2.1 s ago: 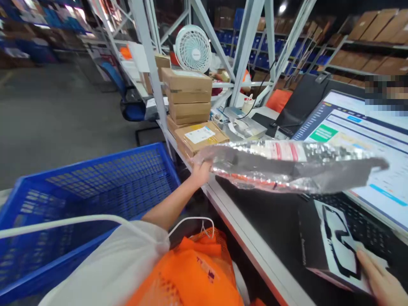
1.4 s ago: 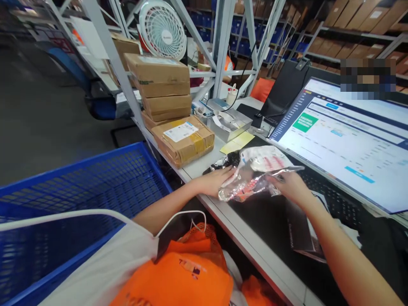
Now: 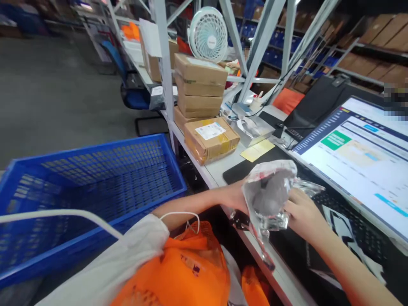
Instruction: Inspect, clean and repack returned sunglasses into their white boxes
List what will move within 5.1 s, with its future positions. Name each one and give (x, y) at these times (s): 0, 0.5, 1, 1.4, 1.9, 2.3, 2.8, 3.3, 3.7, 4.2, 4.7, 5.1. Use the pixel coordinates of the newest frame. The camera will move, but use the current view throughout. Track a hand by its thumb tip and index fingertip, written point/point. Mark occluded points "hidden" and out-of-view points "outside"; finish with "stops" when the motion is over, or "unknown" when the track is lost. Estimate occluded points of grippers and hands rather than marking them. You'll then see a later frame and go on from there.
silver foil mailer bag: (269, 200) (277, 191) (253, 68) (251, 107) stops
box sleeve with sunglasses picture: (335, 242) (335, 242) (335, 242) (355, 251) (364, 254) (357, 242) (340, 231) (358, 229) (350, 242) (348, 236) (343, 232) (320, 213)
white inner box tray: hidden hidden hidden hidden hidden hidden hidden hidden hidden hidden (379, 269) (370, 257)
right hand: (278, 205)/(266, 203) (327, 220)/(360, 195) (367, 270)/(407, 260) (368, 272)/(378, 263) (364, 265)/(343, 251) (357, 261)/(352, 239) (333, 247)/(348, 227) (354, 259)/(349, 230) (365, 267)/(369, 256) (394, 268)/(376, 267) (398, 266)/(376, 264) (404, 268)/(380, 265)

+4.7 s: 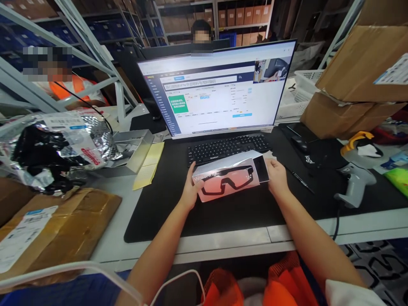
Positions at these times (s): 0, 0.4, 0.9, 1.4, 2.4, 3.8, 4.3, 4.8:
box sleeve with sunglasses picture: (226, 178) (211, 176) (205, 191) (195, 199) (138, 197) (140, 183) stops
white inner box tray: (262, 168) (255, 169) (244, 193) (248, 195) (265, 185) (245, 190) (252, 185) (239, 175)
black sunglasses case: hidden (253, 168) (248, 179) (242, 191) (264, 176) (250, 179) (205, 156) (248, 222)
left hand: (201, 180)/(193, 163) (186, 174)/(183, 160) (181, 182)/(180, 174) (168, 195)/(169, 187) (98, 194)/(90, 188) (264, 207)/(262, 187) (202, 165)/(193, 145) (257, 230)/(267, 210)
right hand: (263, 158)/(261, 165) (263, 158)/(260, 165) (237, 216)/(225, 172) (247, 205)/(239, 182) (281, 189)/(275, 165) (259, 195)/(255, 160) (273, 196)/(270, 165) (258, 187)/(256, 159)

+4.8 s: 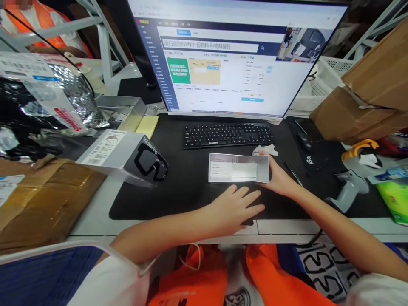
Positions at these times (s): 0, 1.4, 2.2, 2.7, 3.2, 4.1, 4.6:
white inner box tray: (239, 168) (235, 160) stops
black sunglasses case: (241, 218) (232, 200) (232, 208) (232, 206) (231, 205) (236, 195) (231, 194)
left hand: (250, 227)/(263, 209) (218, 204)/(211, 176) (207, 200)/(199, 208) (256, 210)/(250, 213) (231, 211)/(221, 211) (226, 201)/(228, 189) (233, 222)/(225, 186)
right hand: (256, 182)/(260, 153) (250, 208)/(250, 187) (243, 220)/(238, 188) (234, 213)/(227, 187) (238, 196)/(244, 204) (255, 202)/(248, 199) (242, 204)/(245, 208)

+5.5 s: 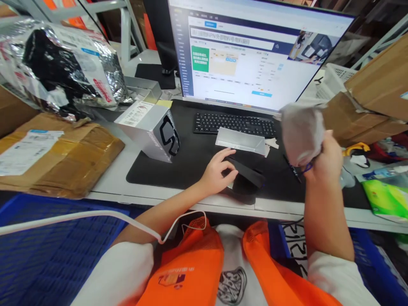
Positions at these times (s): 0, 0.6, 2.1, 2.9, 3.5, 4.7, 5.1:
black sunglasses case: (244, 178) (244, 179) (301, 152) (248, 139) hidden hidden hidden
grey drawstring pouch: (301, 134) (249, 151) (200, 114) (219, 135) (231, 140) (249, 159) (241, 159)
left hand: (235, 171)/(234, 174) (244, 149)/(236, 137) (176, 109)/(179, 111) (193, 119)/(202, 118) (206, 121)/(217, 126) (258, 147)/(262, 139) (249, 142)/(251, 143)
right hand: (337, 128)/(322, 137) (255, 146)/(253, 143) (302, 176)/(309, 168) (240, 143)/(235, 135) (252, 143)/(243, 136) (254, 144)/(269, 147) (259, 147)/(252, 144)

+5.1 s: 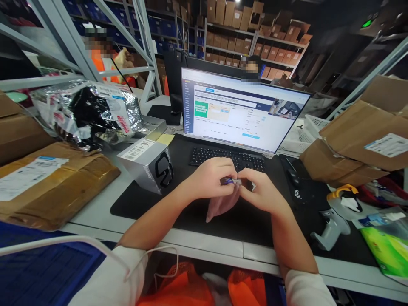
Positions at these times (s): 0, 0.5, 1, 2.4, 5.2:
grey drawstring pouch: (224, 198) (233, 191) (234, 209) (227, 205) (244, 183)
left hand: (231, 183)/(233, 184) (237, 176)/(238, 177) (240, 182)/(239, 183) (243, 186)/(245, 186) (244, 188)/(236, 183)
right hand: (241, 187)/(235, 185) (247, 180)/(242, 183) (240, 187)/(229, 191) (242, 185)/(244, 186) (298, 150)/(292, 153)

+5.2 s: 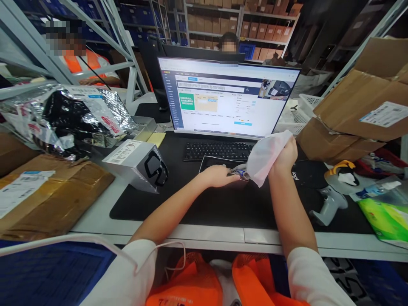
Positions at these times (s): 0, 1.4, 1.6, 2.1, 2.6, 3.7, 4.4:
sunglasses in white wrapper: (266, 157) (246, 151) (246, 153) (246, 152) (246, 148) (240, 150) (237, 151)
left hand: (240, 177)/(232, 173) (235, 169)/(230, 151) (236, 170)/(231, 153) (236, 170)/(230, 152) (235, 168)/(230, 150) (226, 161)/(222, 144) (226, 159)/(223, 139)
right hand: (289, 132)/(283, 136) (273, 135)/(256, 134) (272, 135)/(258, 136) (274, 133)/(260, 135) (274, 134)/(255, 134) (265, 150)/(269, 162) (260, 147)/(251, 148)

